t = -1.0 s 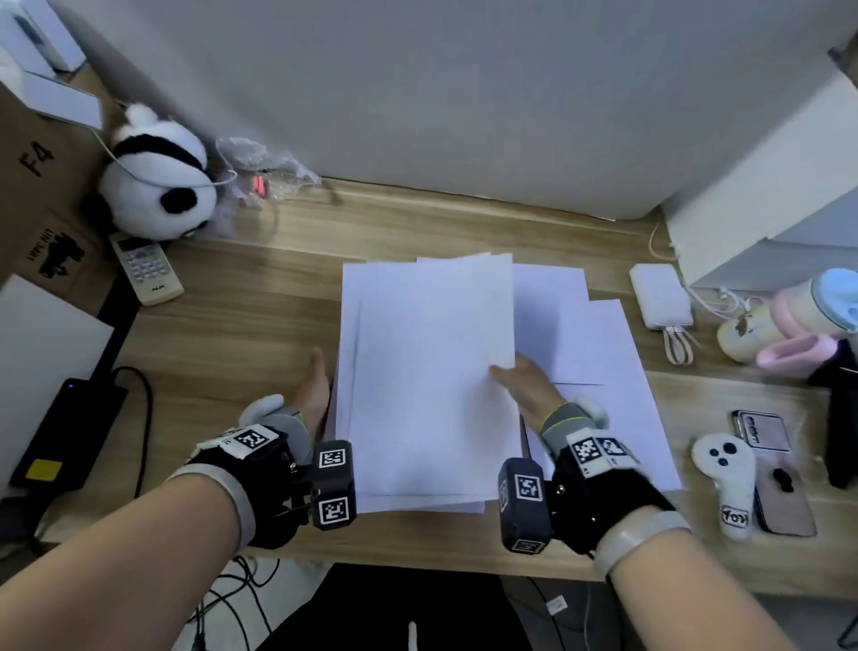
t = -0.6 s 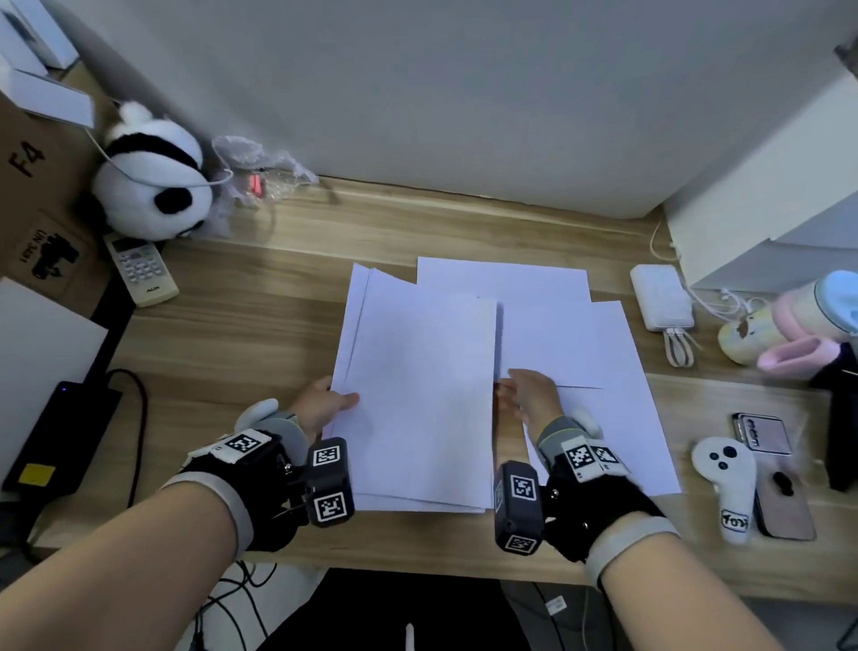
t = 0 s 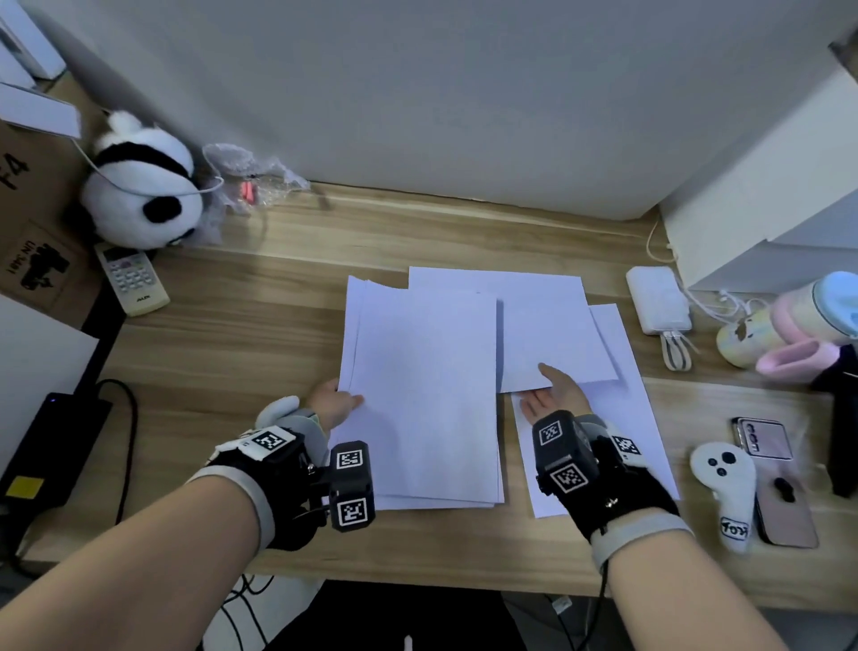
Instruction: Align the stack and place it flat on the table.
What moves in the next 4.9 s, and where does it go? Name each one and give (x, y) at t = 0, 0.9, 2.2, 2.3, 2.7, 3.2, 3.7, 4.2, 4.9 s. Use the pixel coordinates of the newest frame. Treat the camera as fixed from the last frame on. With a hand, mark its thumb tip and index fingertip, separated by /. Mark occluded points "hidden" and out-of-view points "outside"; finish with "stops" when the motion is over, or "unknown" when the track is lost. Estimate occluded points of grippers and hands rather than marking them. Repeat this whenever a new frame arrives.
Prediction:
stack of white paper: (422, 396) (453, 380) (414, 409) (412, 417) (421, 398) (427, 402) (464, 256) (466, 307) (469, 307)
white paper sheet: (530, 329) (587, 404) (545, 279) (477, 335) hidden hidden hidden hidden hidden
left hand: (361, 398)/(357, 389) (396, 386)/(393, 376) (356, 404)/(354, 407) (351, 390)/(353, 407) (338, 379)/(351, 401) (386, 405)/(351, 406) (410, 316)/(398, 304) (418, 328)/(406, 317) (431, 305)/(422, 288)
right hand: (534, 366)/(525, 373) (639, 385)/(642, 384) (573, 298)/(572, 289) (522, 332)/(519, 327) (477, 381)/(489, 369) (464, 400)/(481, 401) (507, 299)/(513, 287) (515, 304)/(519, 305) (589, 220)/(595, 223)

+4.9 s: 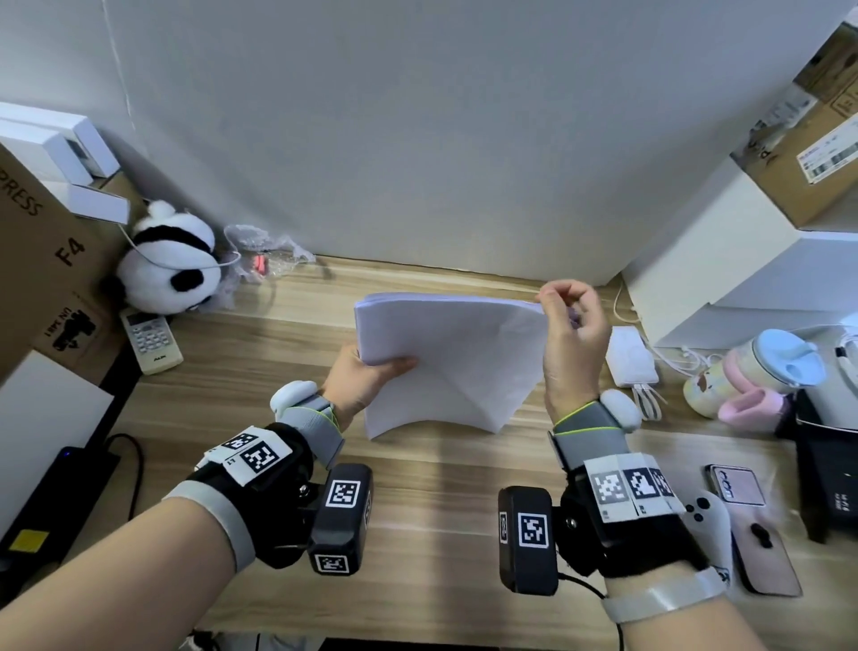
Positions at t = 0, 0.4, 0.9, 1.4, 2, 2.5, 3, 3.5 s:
stack of white paper: (453, 360) (455, 361) (450, 360) (437, 368) (435, 358) (441, 418) (435, 420) (433, 423)
left hand: (421, 359)/(414, 344) (412, 362)/(408, 348) (404, 357)/(404, 353) (405, 369)/(401, 345) (397, 383)/(389, 383) (380, 416)/(382, 403) (379, 370)/(372, 371) (389, 346)/(378, 350)
right hand: (546, 289)/(549, 292) (392, 328)/(387, 263) (387, 336)/(369, 274) (475, 362)/(487, 345) (469, 380)/(468, 378) (499, 412)/(499, 408) (502, 387)/(506, 382) (484, 369)/(495, 358)

